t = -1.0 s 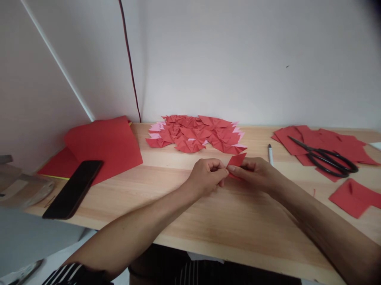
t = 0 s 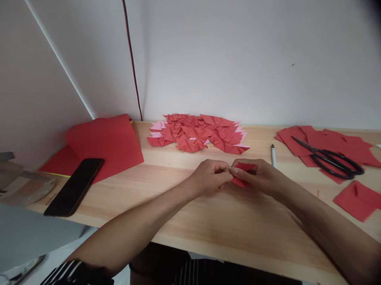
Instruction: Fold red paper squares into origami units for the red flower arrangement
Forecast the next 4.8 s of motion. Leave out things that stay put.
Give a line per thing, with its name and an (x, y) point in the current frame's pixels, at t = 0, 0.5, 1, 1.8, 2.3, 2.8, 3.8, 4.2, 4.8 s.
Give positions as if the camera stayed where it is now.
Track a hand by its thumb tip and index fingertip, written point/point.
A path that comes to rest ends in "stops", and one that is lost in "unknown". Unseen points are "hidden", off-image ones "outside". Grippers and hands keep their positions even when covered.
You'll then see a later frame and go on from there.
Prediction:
small red origami piece: (242, 174) (240, 170) (239, 165) (234, 155) (236, 160) (238, 156) (227, 159) (231, 155) (231, 159)
left hand: (230, 178)/(224, 184) (229, 176)/(225, 181) (229, 170)/(225, 176) (227, 157)/(220, 166) (227, 166)/(225, 172) (237, 164)/(230, 161) (221, 152)/(215, 152) (230, 157)/(223, 149) (229, 164)/(224, 157)
right hand: (229, 172)/(244, 183) (228, 174)/(248, 183) (231, 173)/(239, 181) (242, 156)/(240, 150) (238, 161)/(236, 162) (239, 157)/(246, 165) (232, 165)/(233, 162) (235, 160)/(237, 156) (234, 162)/(234, 155)

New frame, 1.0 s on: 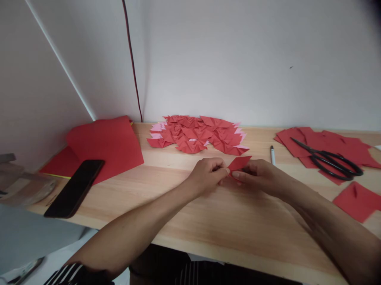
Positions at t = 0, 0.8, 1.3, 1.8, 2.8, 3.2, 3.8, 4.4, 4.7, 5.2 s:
small red origami piece: (238, 166) (234, 156) (235, 162) (237, 157) (227, 160) (230, 157) (231, 161) (232, 158) (234, 157) (237, 158)
left hand: (229, 172)/(225, 177) (227, 159)/(219, 168) (226, 167)/(225, 173) (236, 166)/(229, 163) (220, 153)/(215, 154) (229, 158)/(223, 150) (228, 165)/(224, 159) (229, 162)/(230, 159) (229, 160)/(229, 157) (232, 159)/(234, 157)
right hand: (231, 174)/(238, 182) (241, 158)/(239, 152) (238, 163)/(235, 164) (239, 158)/(246, 166) (232, 167)/(232, 163) (234, 161)/(236, 158) (233, 164)/(234, 157) (237, 162)/(236, 158) (238, 162)/(237, 153) (244, 158)/(239, 157)

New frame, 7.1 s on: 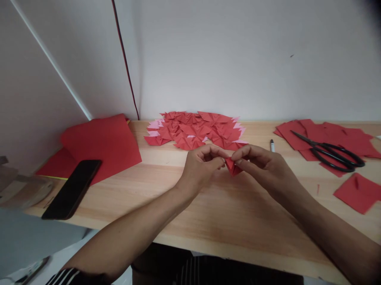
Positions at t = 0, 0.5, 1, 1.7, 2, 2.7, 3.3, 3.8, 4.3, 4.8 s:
small red origami piece: (232, 165) (233, 167) (231, 168) (229, 167) (232, 161) (235, 153) (236, 164) (237, 165) (232, 157) (230, 156)
left hand: (225, 162)/(228, 158) (225, 164)/(231, 163) (229, 163)/(229, 164) (225, 162)/(227, 164) (228, 161)/(228, 161) (227, 157)/(229, 163) (231, 167)/(233, 173) (236, 166)/(237, 168) (234, 164)/(235, 161) (237, 166)/(234, 165)
right hand: (234, 159)/(235, 161) (233, 159)/(235, 166) (233, 160)/(236, 166) (234, 163)/(233, 168) (238, 160)/(233, 162) (247, 153)/(246, 156) (235, 161)/(230, 161) (236, 160)/(233, 165) (237, 156)/(235, 161) (236, 156)/(234, 161)

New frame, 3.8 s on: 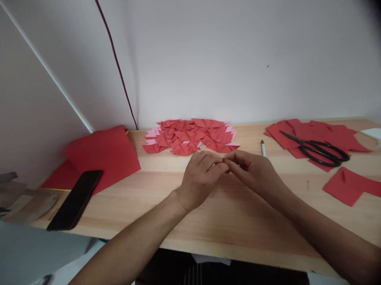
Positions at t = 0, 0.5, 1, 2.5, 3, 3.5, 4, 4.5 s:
small red origami piece: (227, 167) (223, 159) (220, 159) (217, 156) stops
left hand: (226, 168)/(226, 170) (224, 166)/(225, 163) (227, 167)/(225, 167) (219, 161)/(213, 161) (222, 162)/(216, 170) (221, 164)/(217, 169) stops

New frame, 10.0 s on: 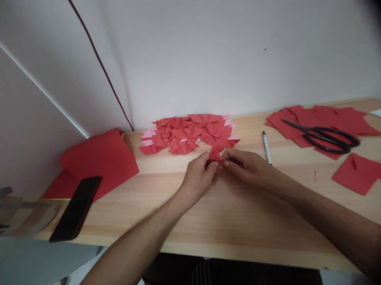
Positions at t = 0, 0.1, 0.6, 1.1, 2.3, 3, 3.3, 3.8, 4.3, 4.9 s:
left hand: (216, 163)/(218, 166) (216, 163)/(217, 166) (217, 168)/(218, 172) (217, 169)/(216, 172) (219, 161)/(218, 169) (216, 159)/(215, 169) (216, 157)/(215, 167) (219, 161)/(214, 156) (219, 160)/(216, 157) (219, 162)/(217, 161)

